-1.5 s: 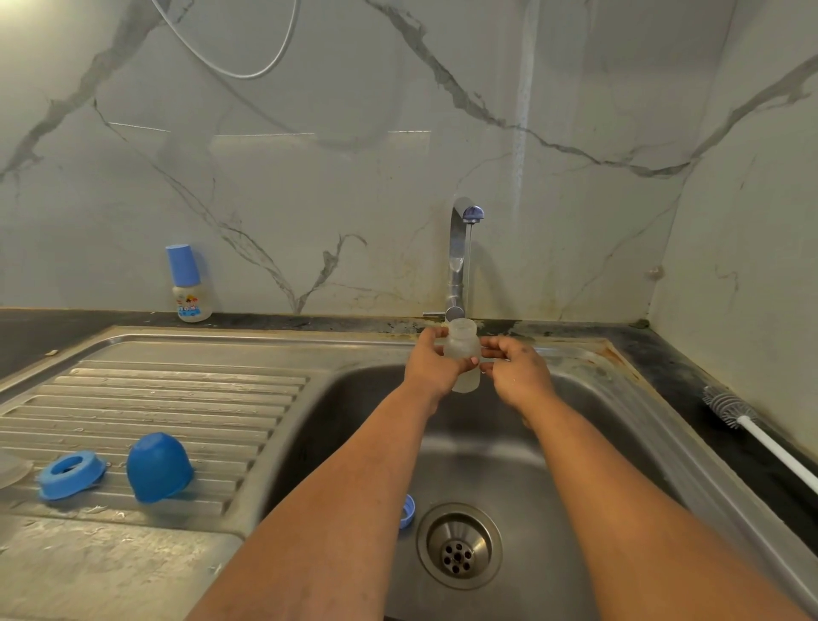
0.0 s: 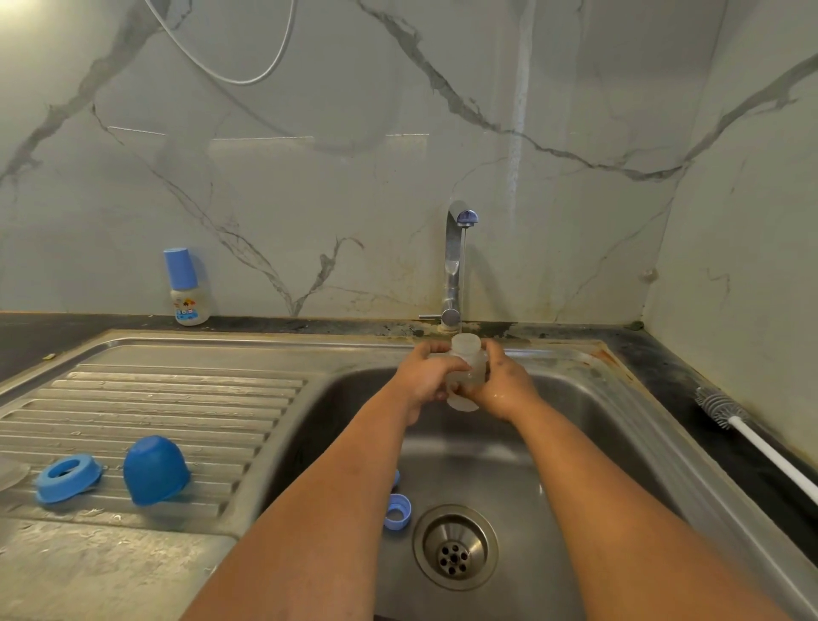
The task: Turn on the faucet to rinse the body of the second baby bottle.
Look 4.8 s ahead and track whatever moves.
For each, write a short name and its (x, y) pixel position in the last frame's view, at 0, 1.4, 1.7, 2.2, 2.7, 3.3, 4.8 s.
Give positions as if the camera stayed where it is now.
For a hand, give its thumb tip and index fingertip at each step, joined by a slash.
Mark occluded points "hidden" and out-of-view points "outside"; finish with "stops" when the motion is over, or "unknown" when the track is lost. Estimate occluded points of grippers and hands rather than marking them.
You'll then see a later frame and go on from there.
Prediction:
translucent baby bottle body: (465, 371) (483, 365) (476, 369) (484, 367) (497, 360) (493, 357) (458, 354)
left hand: (469, 365)/(454, 351) (448, 392)/(440, 378) (451, 348)/(453, 341) (458, 343)/(467, 346) (463, 355)/(472, 350) (459, 353)/(462, 341) (430, 362)/(442, 383)
right hand: (450, 389)/(473, 341) (504, 377)/(487, 356) (473, 392)/(486, 356) (519, 342)/(504, 366) (508, 334)/(519, 338) (508, 334)/(513, 334) (495, 352)/(480, 320)

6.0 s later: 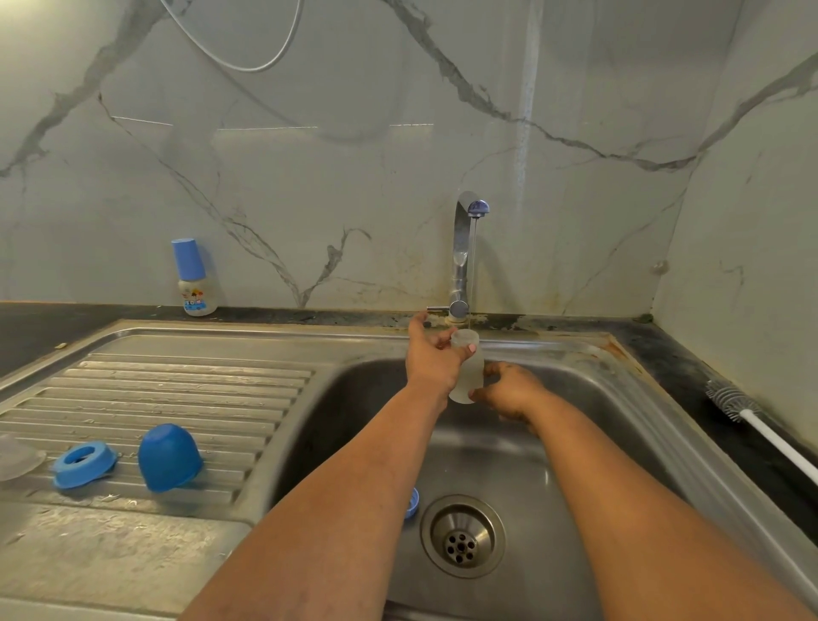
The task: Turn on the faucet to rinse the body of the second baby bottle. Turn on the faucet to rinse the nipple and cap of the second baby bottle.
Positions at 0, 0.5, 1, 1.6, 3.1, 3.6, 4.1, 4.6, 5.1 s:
translucent baby bottle body: (467, 366) (476, 384) (505, 407) (515, 417) (128, 342) (42, 370) (25, 381) stops
left hand: (473, 346)/(427, 313) (487, 363)/(447, 325) (456, 370)/(433, 366) (453, 444)/(448, 428) outside outside outside outside outside
right hand: (471, 393)/(478, 372) (455, 387)/(481, 360) (485, 416)/(514, 381) (498, 436)/(524, 384) (72, 362)/(149, 292) (5, 389)/(33, 328) outside/(14, 335) outside/(18, 330) outside/(32, 312)

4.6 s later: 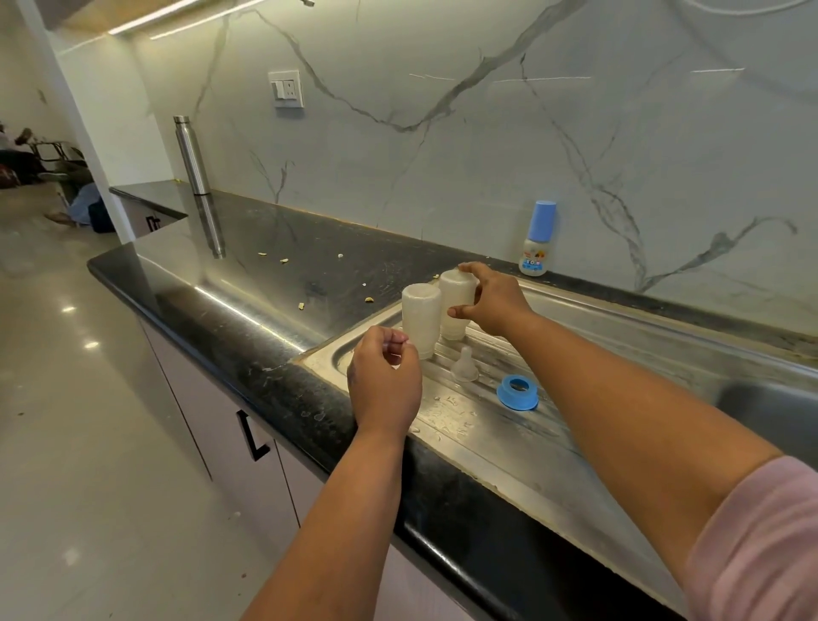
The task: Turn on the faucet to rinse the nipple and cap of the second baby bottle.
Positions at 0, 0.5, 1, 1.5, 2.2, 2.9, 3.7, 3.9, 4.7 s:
left hand: (404, 340)/(407, 338) (406, 342)/(409, 339) (649, 401)/(652, 398) outside (806, 404)/(813, 405) outside outside outside outside
right hand: (449, 312)/(461, 265) (451, 301)/(478, 254) (795, 390)/outside outside (750, 548)/(731, 529) outside outside outside outside

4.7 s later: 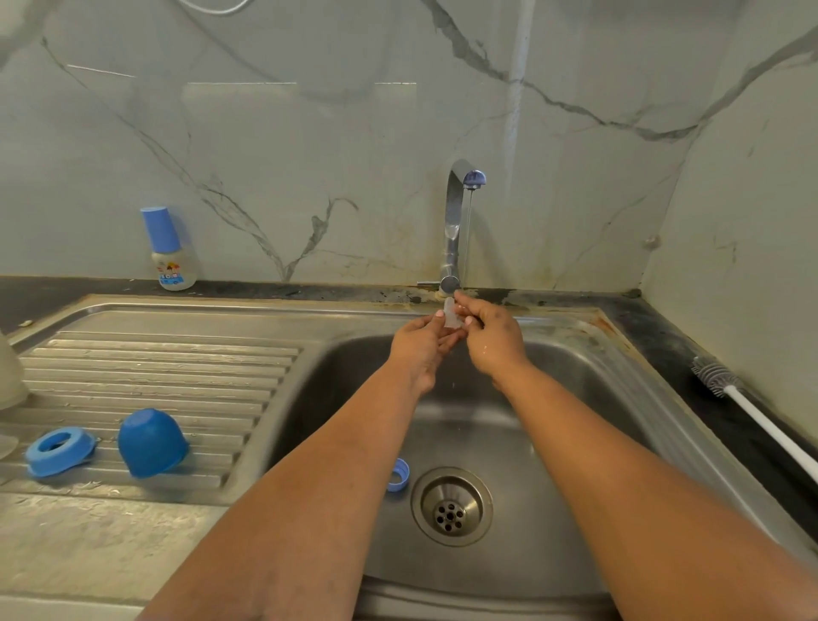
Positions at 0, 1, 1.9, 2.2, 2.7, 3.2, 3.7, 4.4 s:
clear silicone bottle nipple: (452, 315) (454, 307) (463, 297) (457, 302) (455, 305) (458, 301) (464, 302) (457, 300)
left hand: (443, 317)/(451, 318) (452, 311)/(454, 313) (470, 312)/(462, 297) (467, 314)/(465, 300) (464, 317)/(458, 309) (453, 314)/(463, 306) (468, 311)/(462, 308) (469, 310)/(459, 296)
right hand: (473, 318)/(457, 292) (501, 319)/(468, 299) (490, 320)/(471, 301) (492, 334)/(453, 294) (495, 333)/(453, 292) (516, 325)/(484, 294) (505, 322)/(470, 283) (521, 324)/(492, 288)

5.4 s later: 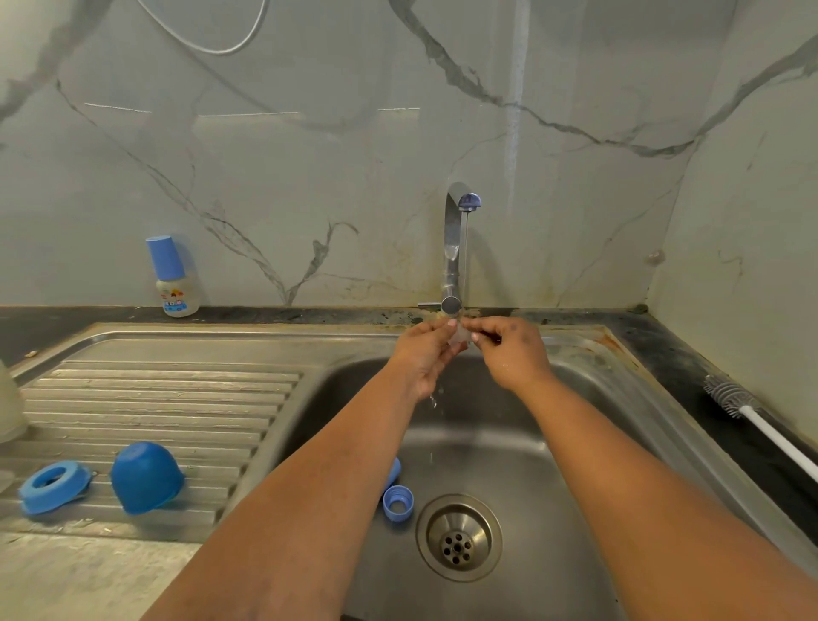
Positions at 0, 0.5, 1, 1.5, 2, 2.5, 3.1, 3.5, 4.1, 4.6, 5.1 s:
clear silicone bottle nipple: (460, 330) (456, 325) (466, 324) (459, 327) (461, 327) (445, 327) (467, 364) (502, 379) (397, 427) (55, 409) (53, 428)
left hand: (457, 324)/(462, 324) (455, 327)/(453, 315) (460, 322)/(461, 315) (459, 336)/(459, 316) (455, 342)/(459, 317) (439, 334)/(443, 320) (457, 366)/(455, 375) (425, 454)/(406, 448) (360, 428)/(363, 382) outside outside
right hand: (476, 336)/(465, 321) (461, 323)/(462, 313) (481, 312)/(478, 304) (471, 321)/(469, 312) (471, 341)/(470, 323) (458, 337)/(446, 320) (470, 367)/(469, 361) (510, 380)/(518, 389) (413, 421)/(409, 427) (35, 425)/(46, 410) (46, 438)/(44, 420)

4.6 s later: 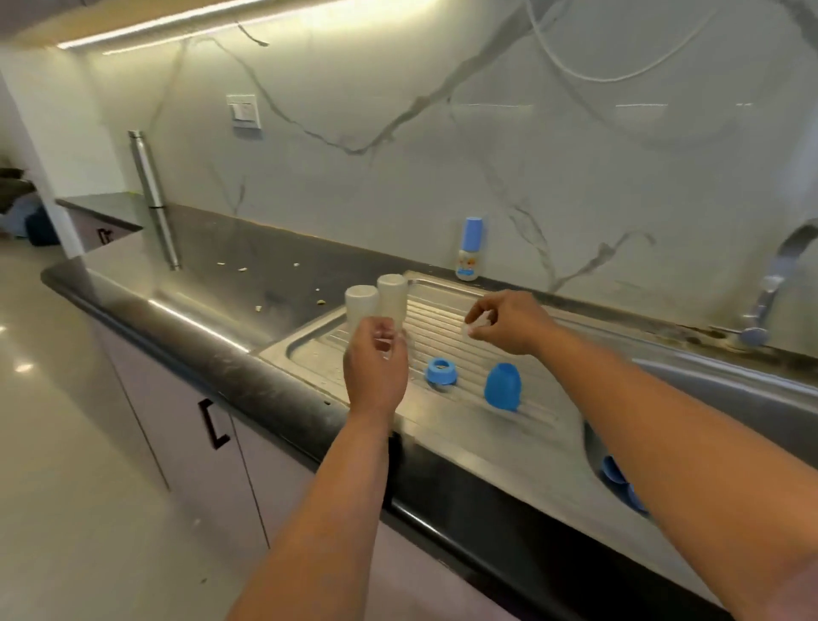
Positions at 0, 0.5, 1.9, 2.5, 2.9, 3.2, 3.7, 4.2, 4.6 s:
clear silicone bottle nipple: (477, 325) (428, 334) stops
small periwinkle-blue bottle collar ring: (638, 498) (638, 498) (638, 498) (674, 476) (762, 388) (748, 377) (761, 378) (757, 367) (753, 370)
left hand: (398, 332)/(392, 322) (364, 319)/(358, 310) (685, 405)/(695, 403) (677, 404)/(683, 402) (761, 400)/(732, 395) (750, 367)/(763, 371) (783, 373)/(784, 367) (781, 364)/(778, 362) (772, 361)/(767, 358)
right hand: (464, 331)/(465, 324) (424, 339)/(420, 328) (696, 506)/(672, 499) (676, 473)/(680, 478) (774, 392)/(767, 387) (777, 384)/(768, 369) (812, 378)/(786, 357) (817, 375)/(780, 351) outside/(784, 357)

